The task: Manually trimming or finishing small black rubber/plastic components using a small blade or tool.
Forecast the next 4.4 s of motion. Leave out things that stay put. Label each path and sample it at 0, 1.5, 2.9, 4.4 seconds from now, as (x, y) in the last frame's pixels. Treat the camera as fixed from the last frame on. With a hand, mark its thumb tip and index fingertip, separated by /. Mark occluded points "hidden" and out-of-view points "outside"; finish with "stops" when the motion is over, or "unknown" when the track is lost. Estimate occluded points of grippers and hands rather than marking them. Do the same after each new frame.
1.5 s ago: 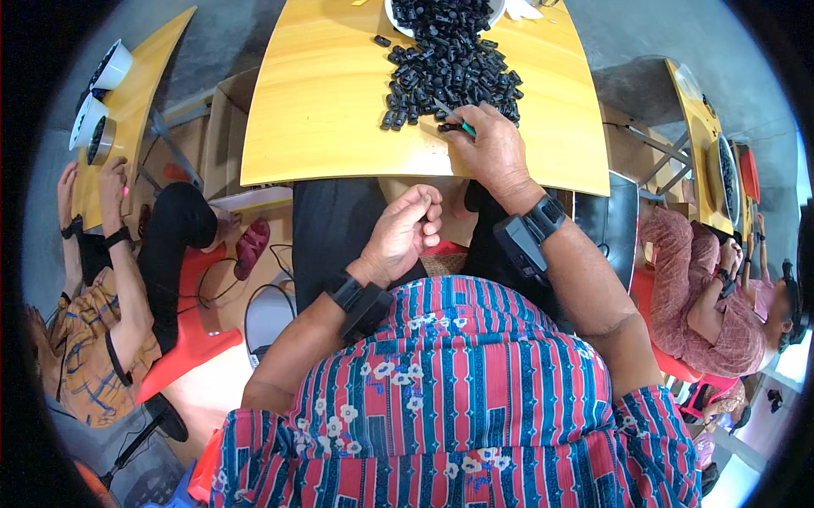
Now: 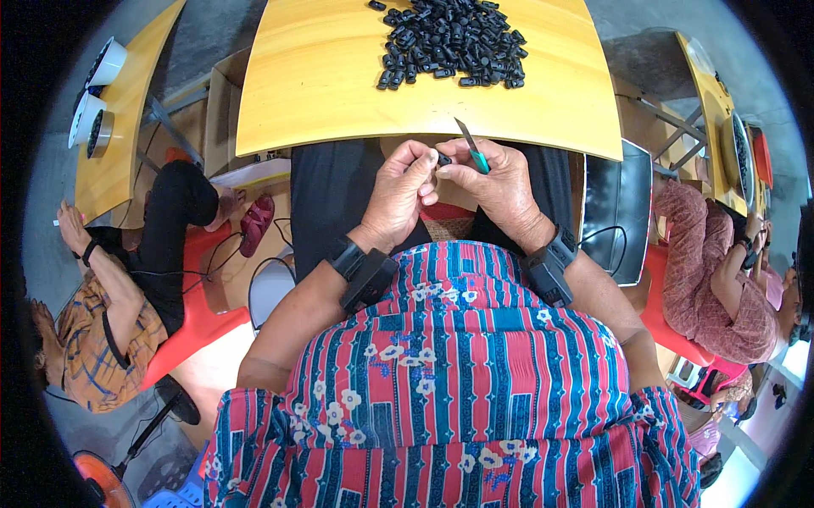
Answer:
green-handled utility knife: (473, 149) (436, 167) stops
small black plastic part: (443, 160) (422, 155) (428, 160) (427, 161)
left hand: (429, 153)/(431, 160) (412, 146)/(429, 159) (417, 148)/(433, 165) (418, 149)/(432, 164)
right hand: (442, 172)/(444, 152) (435, 178)/(445, 167) stops

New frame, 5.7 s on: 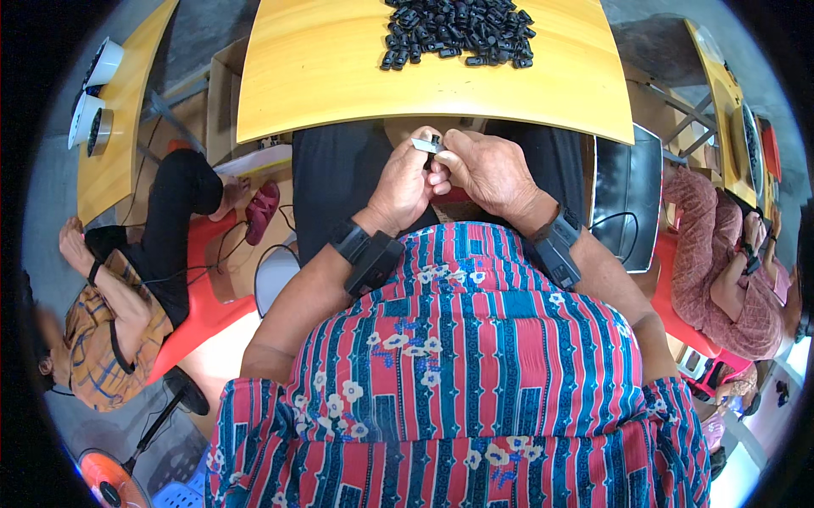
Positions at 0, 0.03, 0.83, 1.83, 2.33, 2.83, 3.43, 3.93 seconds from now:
green-handled utility knife: (440, 150) (440, 150) (442, 164) (458, 157) (443, 151) stops
left hand: (425, 129)/(436, 150) (425, 129)/(436, 150) (409, 125)/(429, 134) (407, 120)/(426, 140) (415, 122)/(434, 146) (420, 124)/(437, 144) stops
right hand: (442, 157)/(452, 151) (442, 156)/(452, 151) (441, 171)/(427, 134) (440, 176)/(443, 146) (439, 160)/(453, 151) stops

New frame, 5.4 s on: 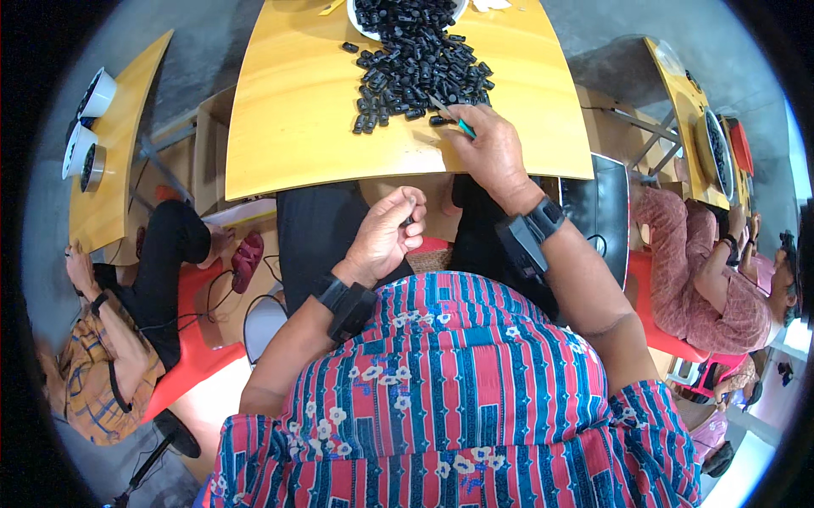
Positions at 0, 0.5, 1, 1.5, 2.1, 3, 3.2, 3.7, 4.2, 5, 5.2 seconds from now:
green-handled utility knife: (458, 121) (443, 136) (450, 182) (453, 181) (453, 183) (451, 180) (453, 177) (451, 176) (444, 184) (415, 208) (416, 204)
small black plastic part: (407, 221) (405, 221) hidden hidden hidden hidden hidden (395, 205) (396, 210) (397, 219) (399, 219)
small black plastic part: (439, 121) (437, 139) (426, 196) (424, 199) (424, 197) (421, 198) (425, 196) (420, 193) (421, 196) (403, 194) (404, 192)
left hand: (410, 195)/(417, 201) (409, 190)/(420, 195) (412, 192)/(418, 200) (409, 192)/(413, 203) (409, 190)/(412, 203) (410, 189)/(420, 209) (410, 189)/(419, 205) (420, 198)/(419, 189) (412, 193)/(424, 189) (394, 184)/(408, 197) (396, 186)/(407, 199)
right hand: (448, 132)/(450, 116) (445, 147)/(448, 136) (427, 203)/(430, 188) (425, 208)/(427, 195) (423, 205)/(423, 193) (428, 198)/(429, 199) (432, 191)/(434, 203) (434, 183)/(435, 204) (420, 209)/(420, 185) (417, 215)/(425, 204) (416, 212)/(426, 202)

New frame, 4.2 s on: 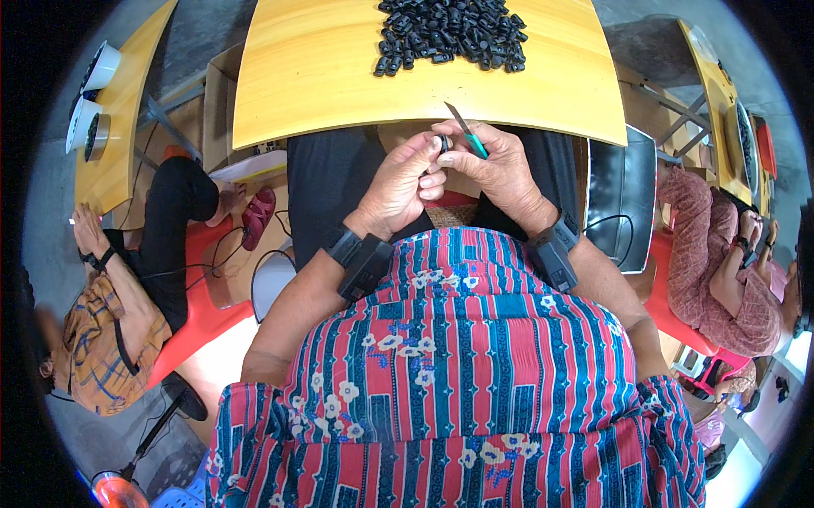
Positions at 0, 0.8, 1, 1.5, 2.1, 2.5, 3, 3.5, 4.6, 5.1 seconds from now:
green-handled utility knife: (468, 135) (436, 157) (436, 153) (436, 151) (434, 150) (433, 151) (433, 152) (472, 132) (470, 139) (460, 144)
small black plastic part: (443, 144) (424, 141) (425, 140) (427, 139) (427, 140) (428, 140) (428, 141) (425, 143) (430, 143) (431, 145)
left hand: (433, 142)/(446, 138) (414, 131)/(429, 146) (416, 134)/(428, 147) (418, 136)/(424, 149) (418, 137)/(429, 145) (419, 135)/(430, 145) (417, 136)/(426, 150) (414, 133)/(434, 142) (418, 130)/(429, 145) (416, 131)/(444, 132)
right hand: (441, 158)/(442, 134) (437, 164)/(447, 155) (437, 162)/(448, 152) (436, 159)/(447, 152) (434, 158)/(447, 154) (434, 158)/(448, 154) (435, 159)/(446, 152) (456, 138)/(455, 125) (441, 154)/(442, 124) (435, 164)/(428, 134)

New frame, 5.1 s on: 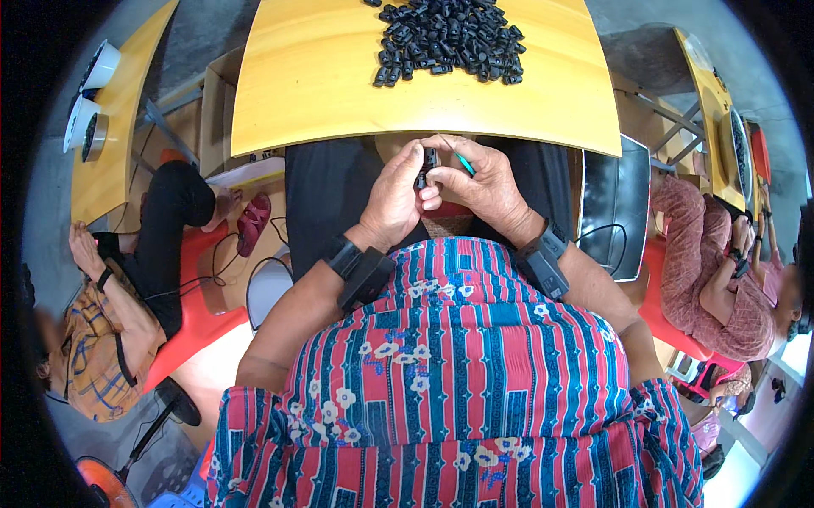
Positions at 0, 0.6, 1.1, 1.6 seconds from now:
green-handled utility knife: (459, 157) (463, 160) (456, 172) (490, 143)
left hand: (416, 144)/(444, 145) (418, 149)/(439, 152) (416, 146)/(433, 156) (410, 145)/(428, 160)
right hand: (434, 177)/(427, 148) (438, 172)/(435, 142) (444, 173)/(434, 152) (473, 143)/(470, 128)

